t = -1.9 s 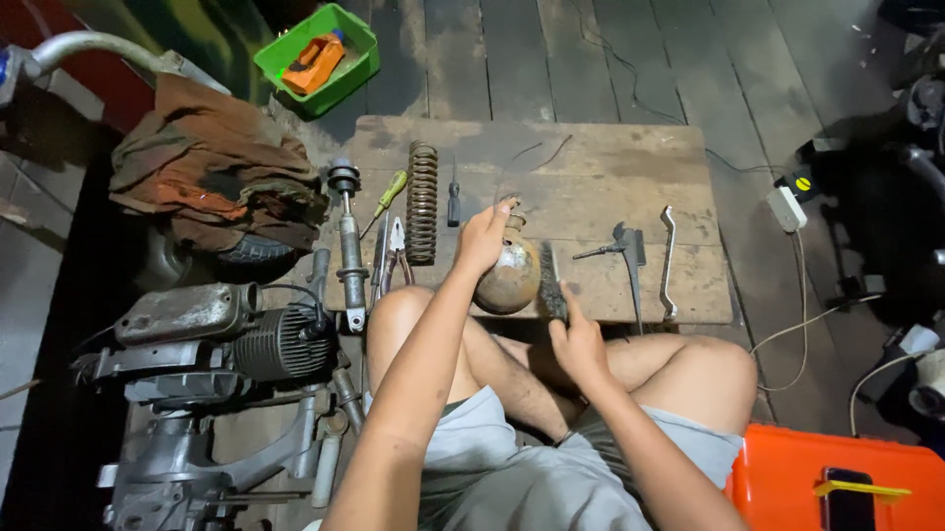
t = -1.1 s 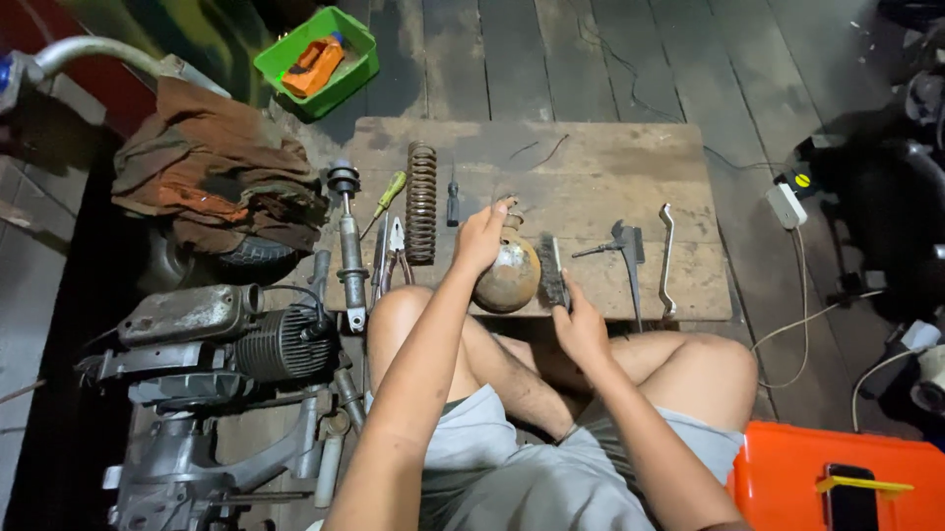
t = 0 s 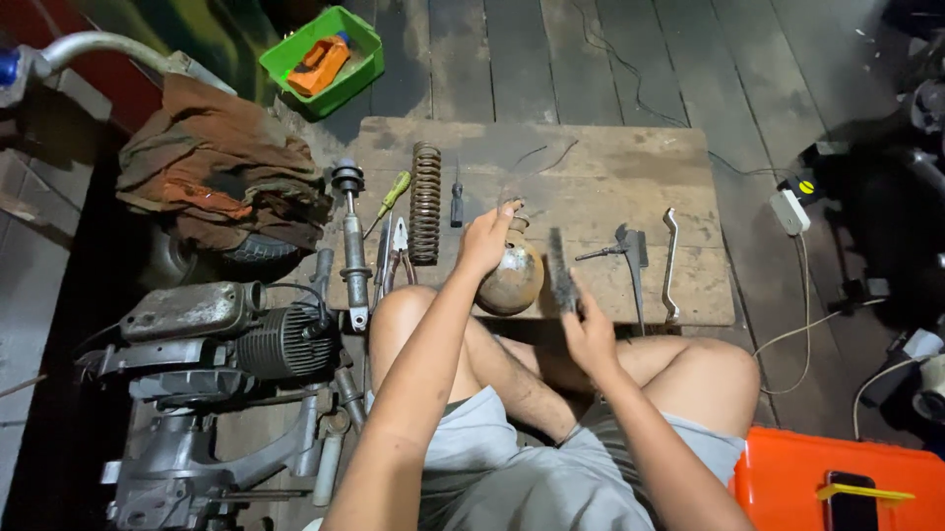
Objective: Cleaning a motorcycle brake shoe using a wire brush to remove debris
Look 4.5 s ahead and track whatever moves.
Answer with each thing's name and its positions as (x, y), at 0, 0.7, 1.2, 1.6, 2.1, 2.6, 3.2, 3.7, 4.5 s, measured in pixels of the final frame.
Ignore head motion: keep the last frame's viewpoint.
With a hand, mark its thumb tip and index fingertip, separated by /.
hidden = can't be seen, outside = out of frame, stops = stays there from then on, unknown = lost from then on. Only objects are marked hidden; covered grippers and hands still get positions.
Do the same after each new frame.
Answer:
round rusty metal housing with wires: (511, 277) (512, 277) (513, 278) (509, 274) (514, 272) (518, 266) (508, 250) stops
left hand: (509, 208)/(519, 206) (512, 209)/(521, 211) (510, 210)/(519, 209) (506, 208)/(511, 205) (504, 212)/(501, 202) (501, 208)/(496, 203) (479, 216)/(476, 233) (497, 217)/(486, 228) (496, 218)/(490, 218)
right hand: (564, 314)/(570, 284) (555, 314)/(558, 275) (578, 314)/(582, 277) (558, 318)/(564, 283) (563, 309)/(572, 274) (560, 311)/(569, 278) (554, 308)/(562, 282) (563, 301)/(571, 260) (548, 297)/(558, 263)

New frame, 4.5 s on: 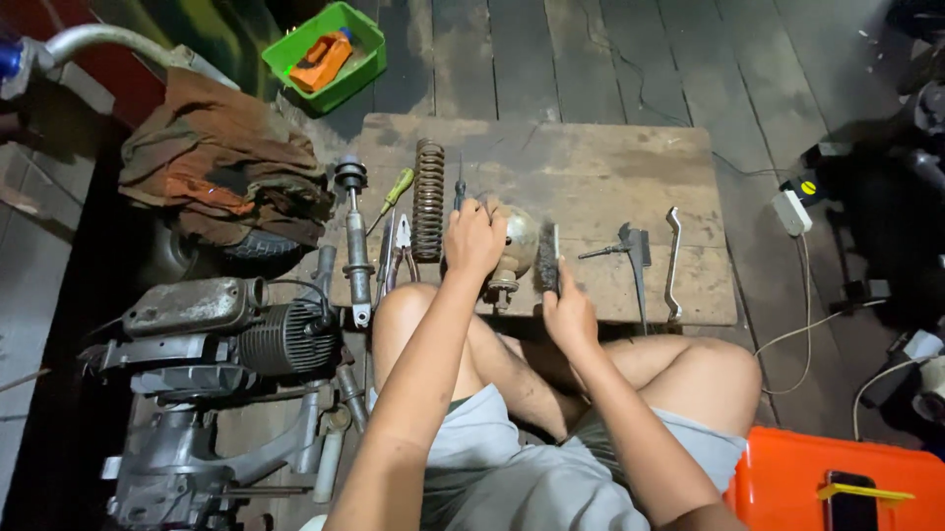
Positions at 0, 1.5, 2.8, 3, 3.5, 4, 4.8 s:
round rusty metal housing with wires: (509, 245) (511, 252) (532, 277) (542, 289) (541, 276) (540, 289) (538, 290)
wire brush: (548, 258) (547, 255) (586, 250) (610, 233) (597, 252) (605, 262) (583, 258)
left hand: (499, 217)/(492, 217) (492, 222)/(487, 220) (518, 231)/(512, 245) (533, 238)/(528, 251) (532, 234)/(532, 245) (532, 233)/(536, 228) (541, 273)/(512, 244)
right hand: (549, 297)/(560, 263) (542, 291)/(554, 261) (572, 280)/(596, 255) (598, 279)/(623, 245) (591, 298)/(612, 266) (595, 310)/(617, 278) (545, 294)/(603, 255)

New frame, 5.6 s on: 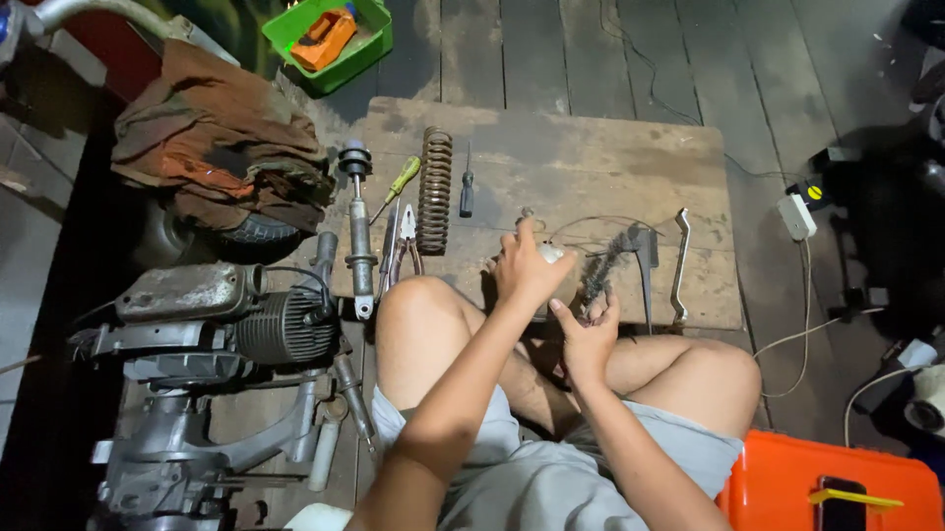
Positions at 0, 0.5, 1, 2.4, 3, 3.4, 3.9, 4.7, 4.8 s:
wire brush: (601, 270) (593, 276) (589, 264) (581, 266) (581, 274) (582, 280) (576, 281) (588, 279) (577, 279)
left hand: (575, 256)/(534, 225) (551, 238)/(538, 239) (536, 226)/(527, 231) (533, 223)/(524, 225) (531, 227)/(522, 232) stops
right hand: (555, 304)/(611, 288) (560, 318)/(606, 293) (598, 292)/(601, 284) (593, 295)/(600, 274) (589, 303)/(594, 281) (593, 312)/(594, 288) (584, 313)/(584, 287) (594, 310)/(595, 285) (586, 314)/(586, 298)

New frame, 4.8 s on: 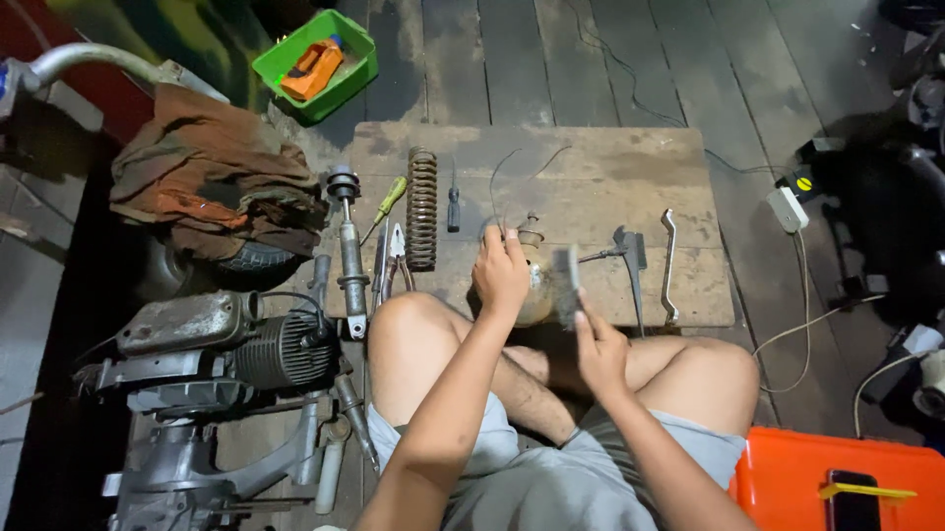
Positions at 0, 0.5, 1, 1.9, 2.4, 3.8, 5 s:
wire brush: (567, 283) (575, 284) (569, 287) (579, 266) (571, 269) (576, 274) (587, 270)
right hand: (578, 317)/(577, 301) (580, 310)/(582, 300) (579, 319)/(579, 296) (586, 293)/(587, 275) (579, 296)/(580, 278) (584, 303)/(583, 281) (596, 301)/(595, 278)

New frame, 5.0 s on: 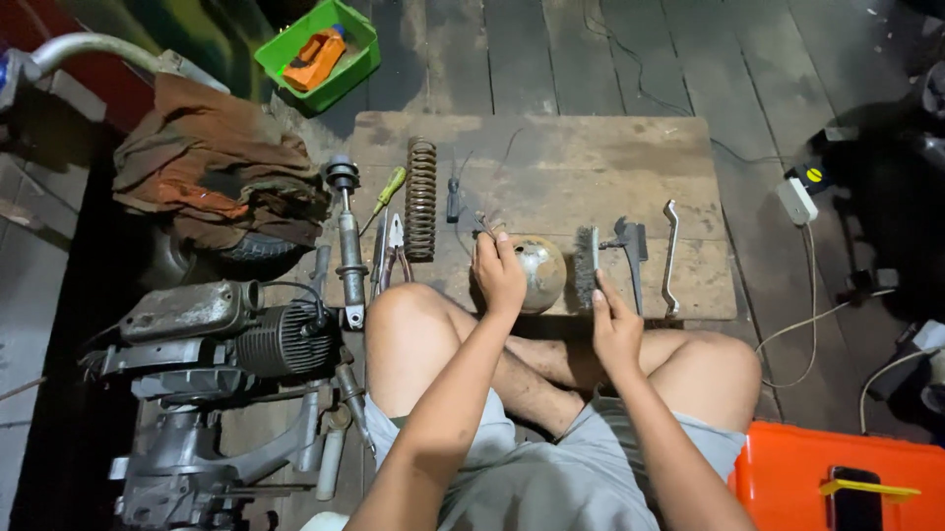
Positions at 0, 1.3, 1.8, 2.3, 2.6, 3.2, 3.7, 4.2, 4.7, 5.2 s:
wire brush: (588, 264) (573, 273) (581, 267) (576, 268) (578, 258) (573, 260) (571, 259) (569, 268) (587, 266) (563, 215)
left hand: (503, 235)/(509, 248) (516, 238)/(518, 228) (512, 234)/(518, 228) (517, 232)/(523, 232) (522, 230)/(525, 222) (523, 229)/(528, 232) (522, 228)/(527, 234) (513, 233)/(504, 243) (540, 234)/(533, 243) (548, 236)/(538, 246)
right hand: (596, 296)/(596, 273) (585, 303)/(582, 287) (591, 295)/(591, 279) (594, 294)/(593, 284) (588, 281)/(589, 273) (593, 285)/(588, 270) (588, 284)/(585, 269) (581, 292)/(584, 288) (595, 296)/(625, 266) (579, 240)/(584, 231)

